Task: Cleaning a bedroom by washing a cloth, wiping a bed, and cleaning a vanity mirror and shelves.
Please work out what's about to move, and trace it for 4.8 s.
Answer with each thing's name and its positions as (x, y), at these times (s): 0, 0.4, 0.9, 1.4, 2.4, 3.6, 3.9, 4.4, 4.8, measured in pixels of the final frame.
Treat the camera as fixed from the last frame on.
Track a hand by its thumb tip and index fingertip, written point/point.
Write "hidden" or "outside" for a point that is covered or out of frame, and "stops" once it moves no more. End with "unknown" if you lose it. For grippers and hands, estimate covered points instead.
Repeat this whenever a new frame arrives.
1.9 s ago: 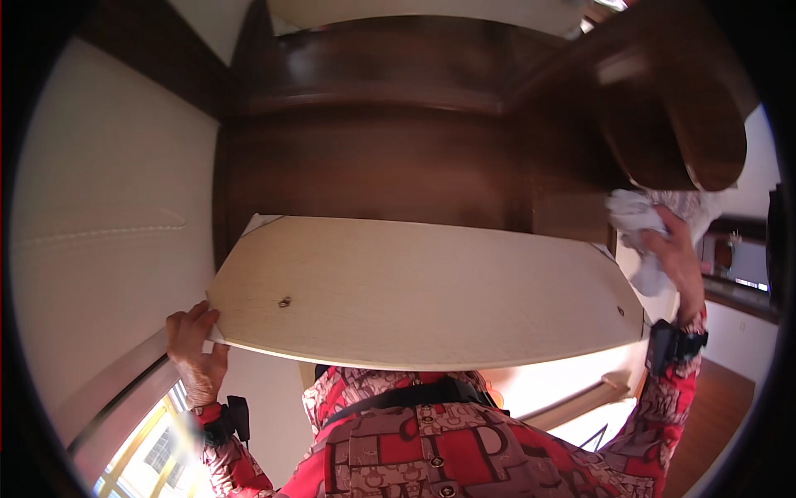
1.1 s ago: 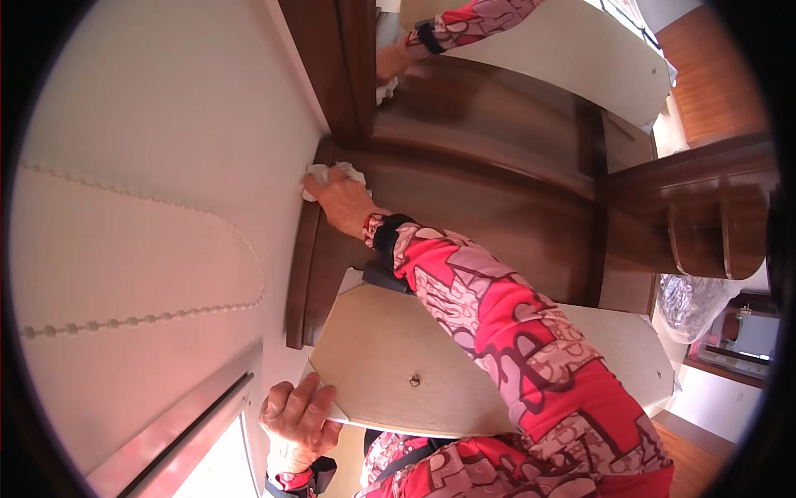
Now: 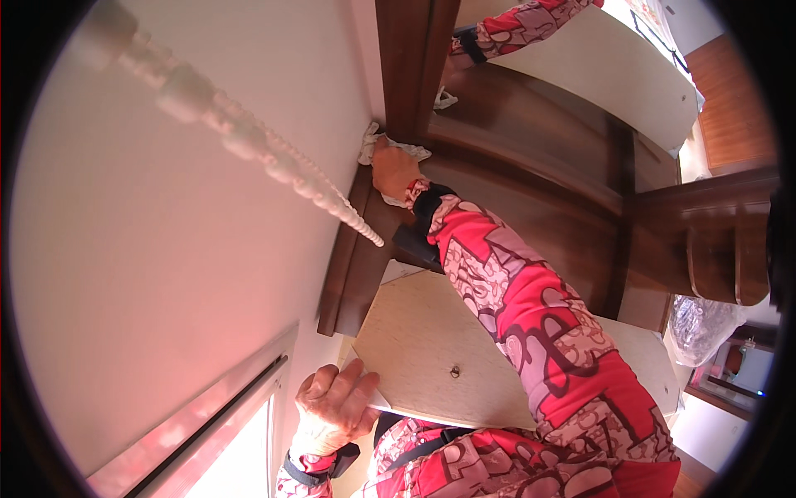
white cleaning cloth: (388, 152) (389, 171) (385, 167) (400, 154) (490, 194) (541, 232) (587, 233) (611, 224) (723, 192)
picture board with pale wooden back: (498, 355) (498, 352) (494, 354) (509, 347) (554, 341) (557, 332) (559, 331) (560, 338) (586, 330)
left hand: (370, 400)/(369, 378) (370, 397)/(370, 373) (372, 396)/(370, 372) (372, 380)/(372, 359) (374, 320)/(375, 297) (386, 287)/(362, 260) (379, 287)/(369, 258) (360, 299)/(372, 274) (381, 297)/(375, 273)
right hand: (379, 169)/(383, 149) (392, 187)/(391, 167) (391, 172)/(386, 152) (425, 164)/(425, 143) (519, 200)/(518, 182) (561, 241)/(561, 218) (600, 235)/(599, 225) (640, 222)/(632, 217) (749, 191)/(743, 185)

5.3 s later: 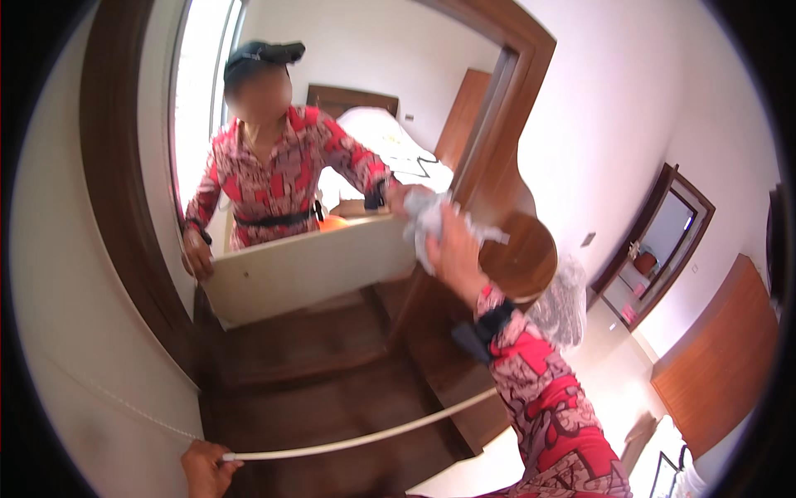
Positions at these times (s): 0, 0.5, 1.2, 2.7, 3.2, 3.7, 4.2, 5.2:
white cleaning cloth: (439, 228) (486, 67) outside outside (164, 175) (181, 291) (151, 199) (495, 114)
picture board with pale wooden back: (379, 435) (381, 427) (389, 428) (383, 432) (398, 429) (385, 433) (381, 431) (407, 426)
left hand: (238, 464)/(230, 457) (256, 455)/(245, 451) (266, 455)/(254, 453) (274, 451)/(261, 445) (281, 455)/(266, 449) (271, 458)/(260, 450) (270, 456)/(259, 449) (259, 459)/(247, 450)
right hand: (439, 229)/(452, 195) (479, 59)/(498, 29) unknown

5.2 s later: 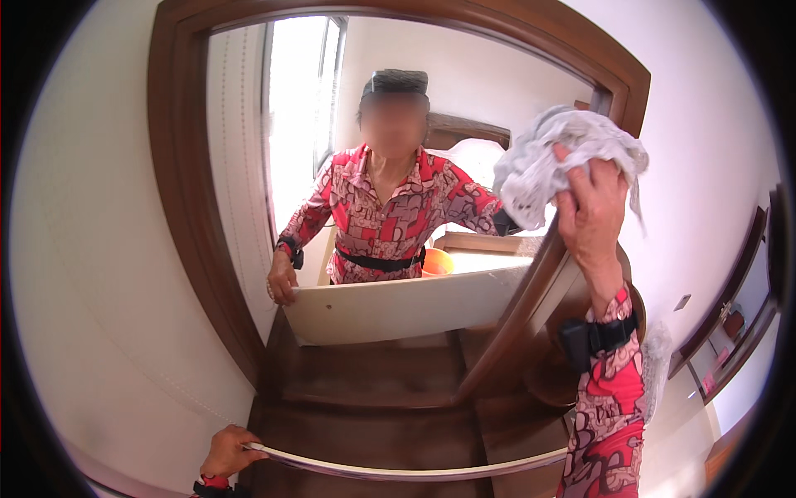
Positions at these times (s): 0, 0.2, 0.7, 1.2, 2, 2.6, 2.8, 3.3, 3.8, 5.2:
white cleaning cloth: (572, 156) (554, 216) (530, 250) (510, 292) (549, 152) (287, 263) (260, 112) (318, 380) (307, 196) (381, 443)
picture board with pale wooden back: (423, 474) (422, 475) (402, 481) (405, 480) (421, 479) (394, 481) (393, 481) (384, 482) (388, 481) (378, 490)
left hand: (266, 457)/(258, 446) (245, 459)/(237, 447) (232, 459)/(225, 445) (237, 452)/(236, 443) (282, 459)/(274, 447) (268, 462)/(258, 451) (266, 460)/(257, 450) (267, 462)/(259, 451) (266, 461)/(256, 450) (239, 472)/(231, 457)
right hand: (566, 188)/(560, 149) (511, 269)/(506, 250) (513, 293)/(508, 278) (500, 325)/(489, 307) (529, 167)/(528, 114) (303, 302)/(274, 285) (273, 152)/(247, 112) (317, 390)/(301, 381) (348, 152)/(370, 108) (419, 424)/(426, 401)

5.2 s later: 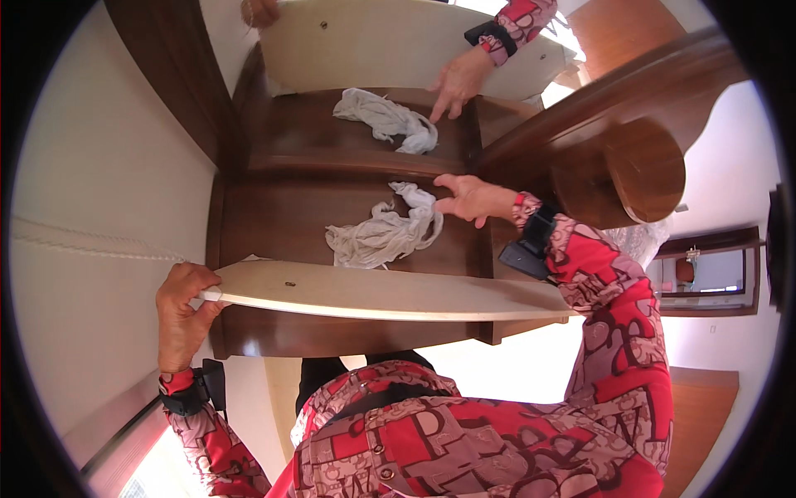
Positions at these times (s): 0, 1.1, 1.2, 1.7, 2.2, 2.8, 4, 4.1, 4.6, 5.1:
white cleaning cloth: (386, 233) (529, 65) (490, 139) hidden (698, 27) (676, 14) (633, 98) (577, 117) (468, 209) (429, 191)
picture board with pale wooden back: (398, 294) (408, 287) (424, 291) (430, 293) (452, 283) (415, 288) (415, 304) (403, 298) (382, 322) (368, 323)
left hand: (229, 300)/(216, 282) (227, 293)/(221, 280) (235, 294)/(230, 283) (227, 292)/(221, 284) (216, 282)/(209, 272) (209, 290)/(203, 277) (186, 298)/(179, 281) (185, 302)/(179, 282) (194, 328)/(186, 312) (198, 330)/(189, 313)
right hand: (434, 211)/(437, 186) (558, 107)/(558, 84) (519, 149)/(513, 135) unknown

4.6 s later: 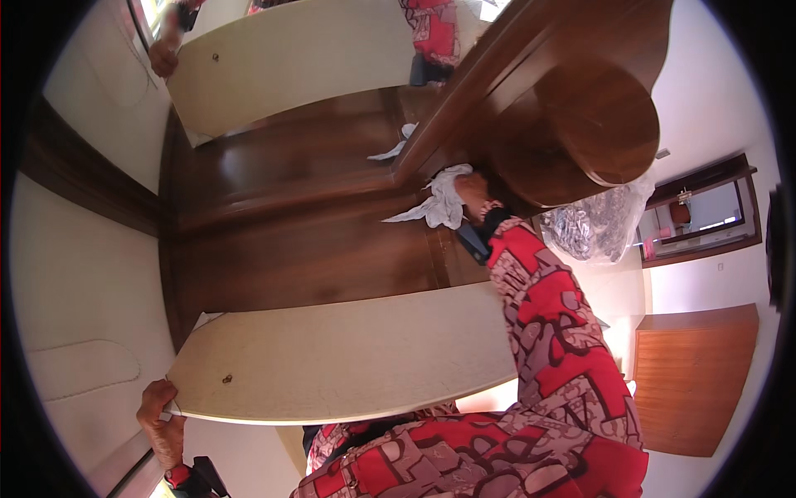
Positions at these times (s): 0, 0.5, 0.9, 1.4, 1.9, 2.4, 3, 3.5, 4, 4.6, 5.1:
white cleaning cloth: (443, 199) (397, 191) (326, 231) (226, 265) (191, 242) (352, 215) (171, 265) (204, 264) (197, 341) (177, 295) (198, 377)
picture board with pale wooden back: (373, 354) (358, 361) (330, 364) (278, 366) (267, 367) (258, 376) (238, 375) (245, 379) (242, 392) (232, 393) (236, 401)
left hand: (183, 409)/(170, 396) (188, 412)/(172, 397) (199, 422)/(181, 408) (200, 420)/(186, 404) (200, 424)/(187, 403) (208, 430)/(189, 407) (207, 433)/(196, 411) (212, 433)/(199, 413) (219, 446)/(203, 430) (217, 450)/(201, 433) (231, 450)/(209, 434)
right hand: (447, 191)/(452, 184) (415, 188)/(415, 190) (337, 231)/(346, 211) (236, 256)/(227, 243) (207, 228)/(198, 217) (360, 215)/(361, 203) (184, 270)/(173, 248) (214, 258)/(200, 243) (213, 335)/(197, 341) (182, 281)/(167, 268) (210, 366)/(200, 371)

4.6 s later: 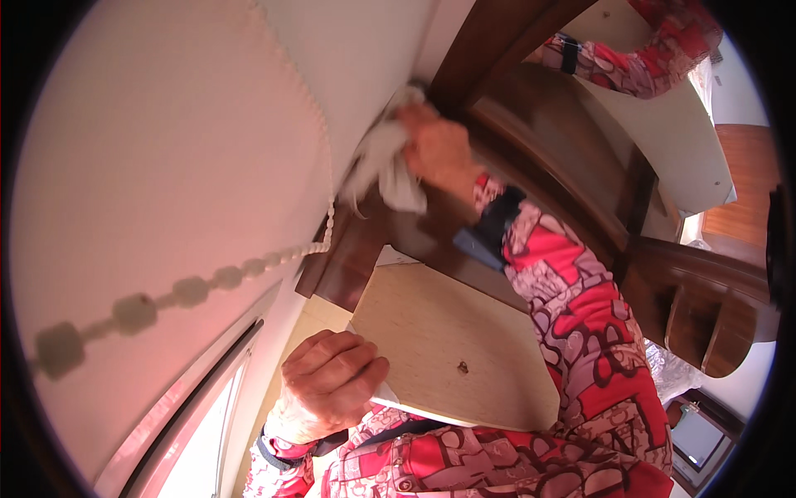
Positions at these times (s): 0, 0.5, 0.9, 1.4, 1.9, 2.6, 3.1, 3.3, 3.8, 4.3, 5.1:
white cleaning cloth: (391, 159) (340, 255) (399, 200) (415, 128) (512, 199) (498, 236) (473, 213) (468, 216) (471, 205) (474, 201) (499, 238)
picture board with pale wooden back: (488, 351) (492, 365) (498, 362) (505, 361) (513, 365) (507, 364) (501, 351) (494, 350) (513, 366) (520, 366) (511, 360)
left hand: (369, 387)/(380, 364) (392, 395)/(398, 374) (389, 396)/(395, 373) (396, 395)/(383, 371) (375, 391)/(374, 366) (375, 391)/(376, 363) (397, 388)/(385, 362) (396, 390)/(384, 364) (420, 417)/(402, 386) (394, 416)/(416, 388) (382, 396)/(384, 365)
right hand: (413, 154)/(404, 126) (370, 258)/(346, 251) (441, 197)/(421, 185) (423, 158)/(433, 127) (520, 222)/(531, 200) (506, 189)/(519, 193) (450, 134)/(441, 119) (461, 158)/(449, 141) (444, 154)/(438, 123) (447, 159)/(439, 119) (523, 214)/(514, 177)

